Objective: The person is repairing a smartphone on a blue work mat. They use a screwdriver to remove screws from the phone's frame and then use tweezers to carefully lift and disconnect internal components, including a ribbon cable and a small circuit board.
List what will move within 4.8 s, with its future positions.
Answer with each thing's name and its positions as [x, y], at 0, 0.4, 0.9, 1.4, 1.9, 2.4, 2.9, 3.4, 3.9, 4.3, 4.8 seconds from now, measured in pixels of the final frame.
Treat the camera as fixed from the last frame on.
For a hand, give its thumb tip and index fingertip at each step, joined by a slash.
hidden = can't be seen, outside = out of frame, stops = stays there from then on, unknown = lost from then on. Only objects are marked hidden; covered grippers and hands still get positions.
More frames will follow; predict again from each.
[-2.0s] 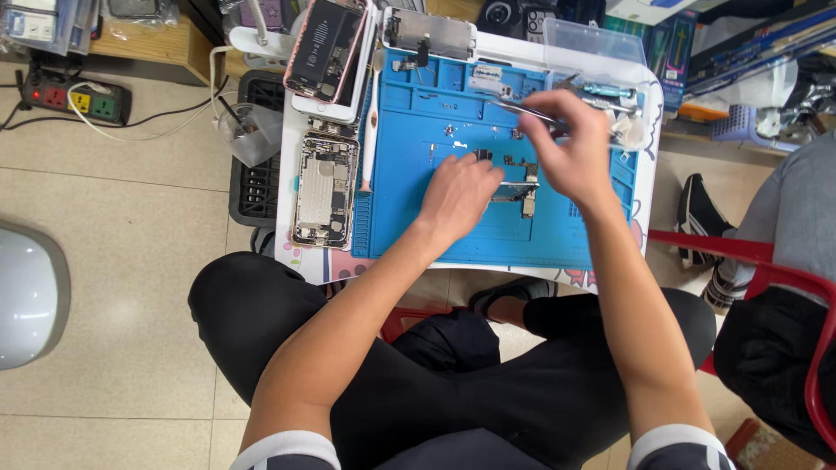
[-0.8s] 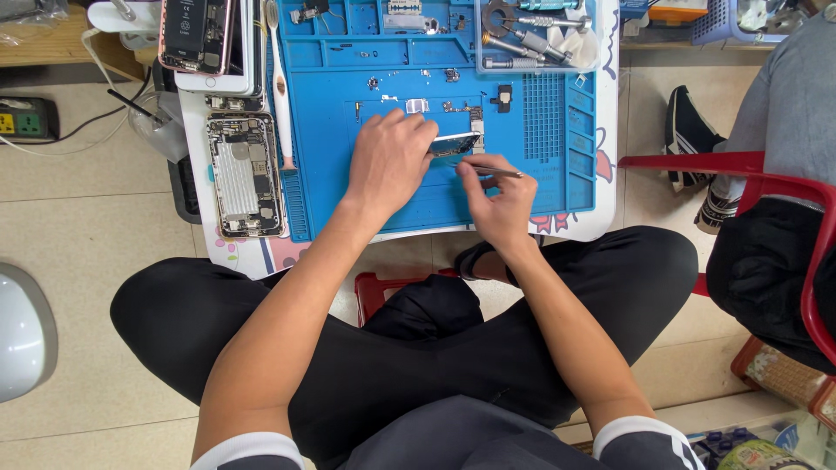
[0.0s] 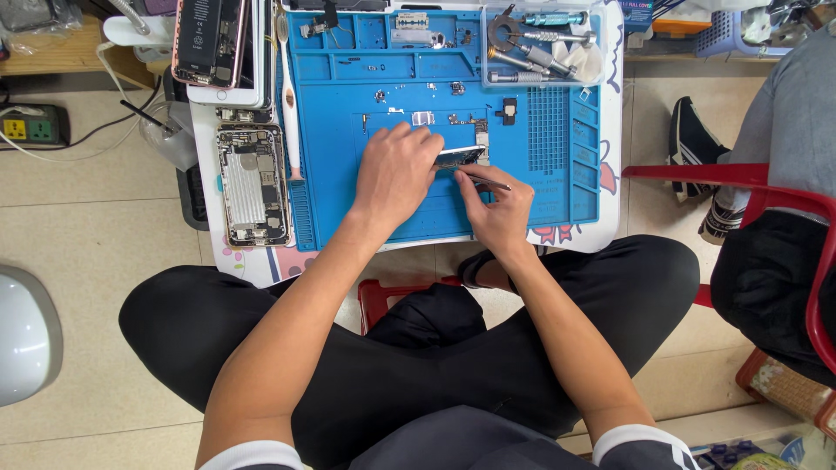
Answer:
metal tweezers: [481, 179] [481, 180] [471, 190] [467, 193] [469, 196] [477, 193] [478, 189] [479, 192] [506, 191] [529, 57] [468, 35]
left hand: [431, 166]/[438, 151] [430, 167]/[438, 152] [430, 167]/[437, 152] [431, 167]/[436, 153] [431, 167]/[438, 152] [431, 165]/[436, 154] [432, 165]/[437, 155] [431, 165]/[436, 154] [430, 167]/[435, 156] [428, 156]/[430, 159] [420, 151]/[427, 161]
right hand: [460, 170]/[457, 168] [461, 171]/[458, 170] [455, 183]/[450, 183] [452, 186]/[448, 186] [454, 189]/[449, 190] [456, 186]/[450, 186] [459, 182]/[453, 182] [459, 184]/[455, 184] [479, 183]/[472, 183] [490, 62]/[484, 73] [437, 41]/[441, 55]

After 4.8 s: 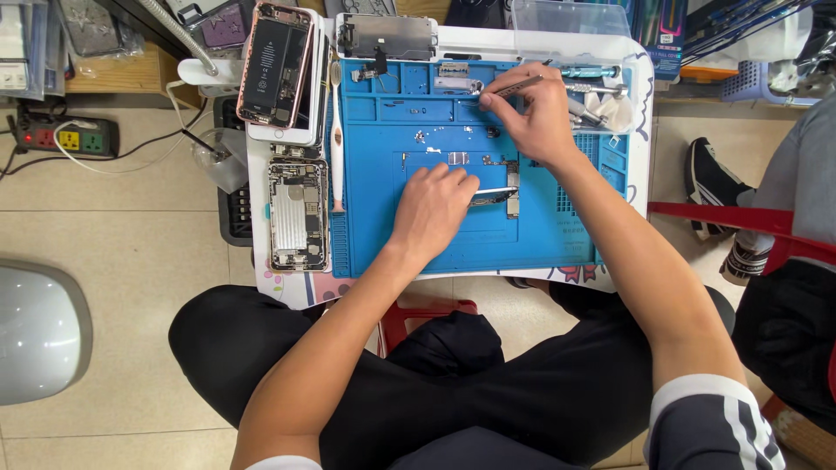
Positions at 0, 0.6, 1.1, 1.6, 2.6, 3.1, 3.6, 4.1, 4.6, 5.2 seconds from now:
metal tweezers: [509, 89] [504, 89] [522, 82] [578, 199] [510, 207] [504, 208] [504, 215] [500, 213] [499, 215] [581, 153]
left hand: [454, 189]/[460, 199] [453, 189]/[460, 200] [454, 192]/[459, 197] [461, 204]/[467, 194] [456, 203]/[471, 187] [458, 202]/[470, 188] [457, 202]/[470, 188] [457, 204]/[470, 190] [456, 204]/[471, 188] [462, 196]/[462, 198]
right hand: [480, 93]/[482, 105] [480, 94]/[480, 103] [495, 88]/[492, 89] [547, 202]/[550, 198] [498, 207]/[496, 207] [497, 205]/[495, 205] [488, 218]/[486, 218] [487, 216]/[486, 215] [489, 217]/[487, 217] [539, 156]/[534, 163]

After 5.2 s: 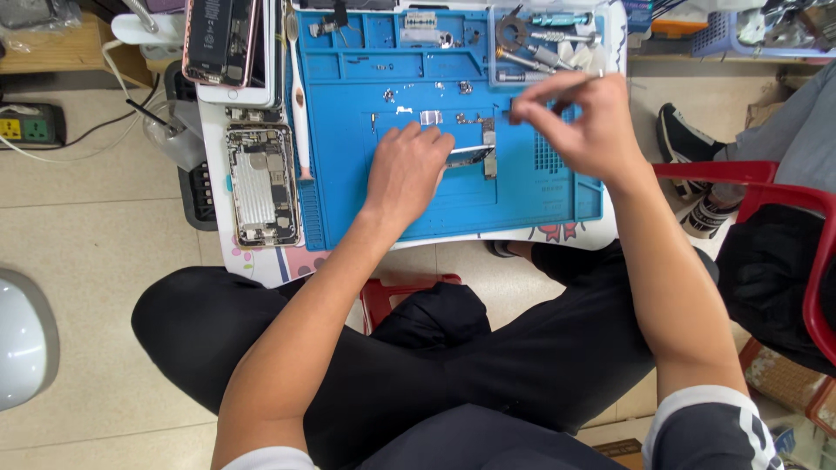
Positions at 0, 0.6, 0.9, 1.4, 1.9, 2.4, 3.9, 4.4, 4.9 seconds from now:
silver phone frame: [456, 158] [456, 160] [456, 160] [457, 160] [459, 162] [448, 165] [439, 161] stops
metal tweezers: [559, 94] [484, 37] [487, 37] [496, 37] [503, 129] [505, 150] [488, 135] [475, 144] [586, 173]
left hand: [439, 158]/[439, 159] [428, 151]/[434, 161] [425, 152]/[435, 163] [424, 152]/[436, 162] [436, 155]/[446, 155] [415, 167]/[440, 142] [308, 378]/[306, 355] [311, 368]/[311, 349] [294, 359]/[298, 347]
right hand: [515, 101]/[511, 110] [467, 43]/[469, 43] [469, 46]/[471, 44] [474, 44]/[475, 46] [491, 149]/[486, 144] [494, 147]/[491, 155] [490, 139]/[479, 146] [480, 137]/[467, 149] [535, 195]/[576, 165]

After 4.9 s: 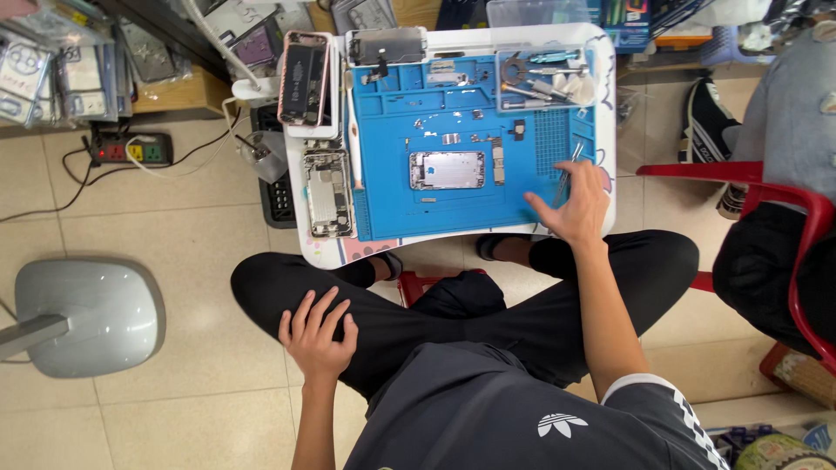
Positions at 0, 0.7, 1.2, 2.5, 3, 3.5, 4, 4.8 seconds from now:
metal tweezers: [568, 174] [547, 169] stops
left hand: [346, 312]/[349, 305] [327, 315]/[289, 304] [326, 300]/[284, 293] [357, 326]/[340, 299] [250, 191]/[248, 199] [269, 184]/[269, 187] [279, 184]/[280, 182] [282, 188]/[284, 186]
right hand: [526, 192]/[556, 168] [643, 231]/[642, 228] [624, 261]/[668, 239] [582, 304]/[607, 278] [634, 180]/[637, 181] [648, 176]/[636, 168] [639, 164]/[635, 175] [629, 170]/[628, 181]

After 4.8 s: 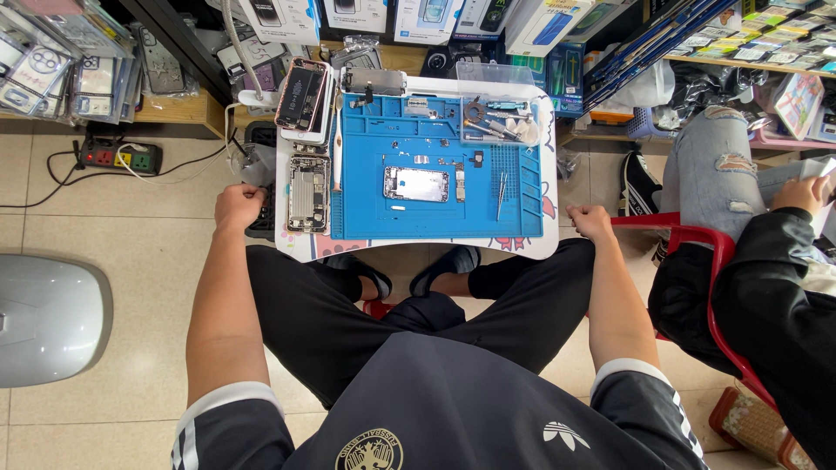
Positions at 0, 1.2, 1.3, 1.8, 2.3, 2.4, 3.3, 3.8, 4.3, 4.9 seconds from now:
right hand: [569, 209]/[569, 219] [575, 206]/[572, 218] [577, 205]/[574, 217] [570, 203]/[574, 209] [567, 203]/[565, 211] [568, 202]/[565, 210] [576, 200]/[571, 206] [578, 201]/[574, 206] [581, 202]/[576, 206] [588, 212]/[585, 217]

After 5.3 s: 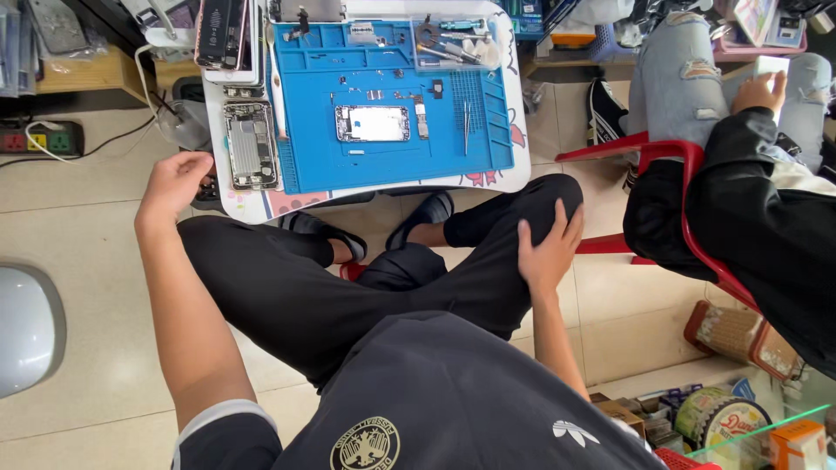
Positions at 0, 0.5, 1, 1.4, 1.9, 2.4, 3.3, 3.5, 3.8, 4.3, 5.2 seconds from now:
silver phone frame: [372, 124] [372, 124] [372, 124] [372, 124] [372, 124] [372, 124] [372, 124] [372, 124] [368, 118] [375, 123] [362, 105]
gray precision screwdriver: [453, 50] [453, 50] [453, 50] [453, 50] [453, 50] [453, 50] [453, 50] [453, 50] [415, 3] outside [338, 18]
dark navy cloth: [405, 268] [405, 268] [394, 285] hidden hidden hidden [396, 256] stops
left hand: [208, 160]/[213, 160] [181, 183]/[181, 180] [373, 285]/[376, 284] [392, 278]/[383, 275] [388, 286]/[381, 285] [403, 283]/[393, 285] [361, 111]/[357, 109] [370, 122]/[364, 111] [359, 135]/[358, 103] [361, 138]/[359, 106] [353, 115]/[359, 101]
right hand: [525, 222]/[559, 201] [488, 237]/[498, 219] [405, 305]/[396, 274] [411, 314]/[409, 307] [387, 294]/[386, 280] [391, 281]/[391, 272] [458, 46]/[458, 46] [457, 41]/[458, 44] [448, 49]/[456, 46] [442, 43]/[440, 56] [372, 89]/[376, 93]

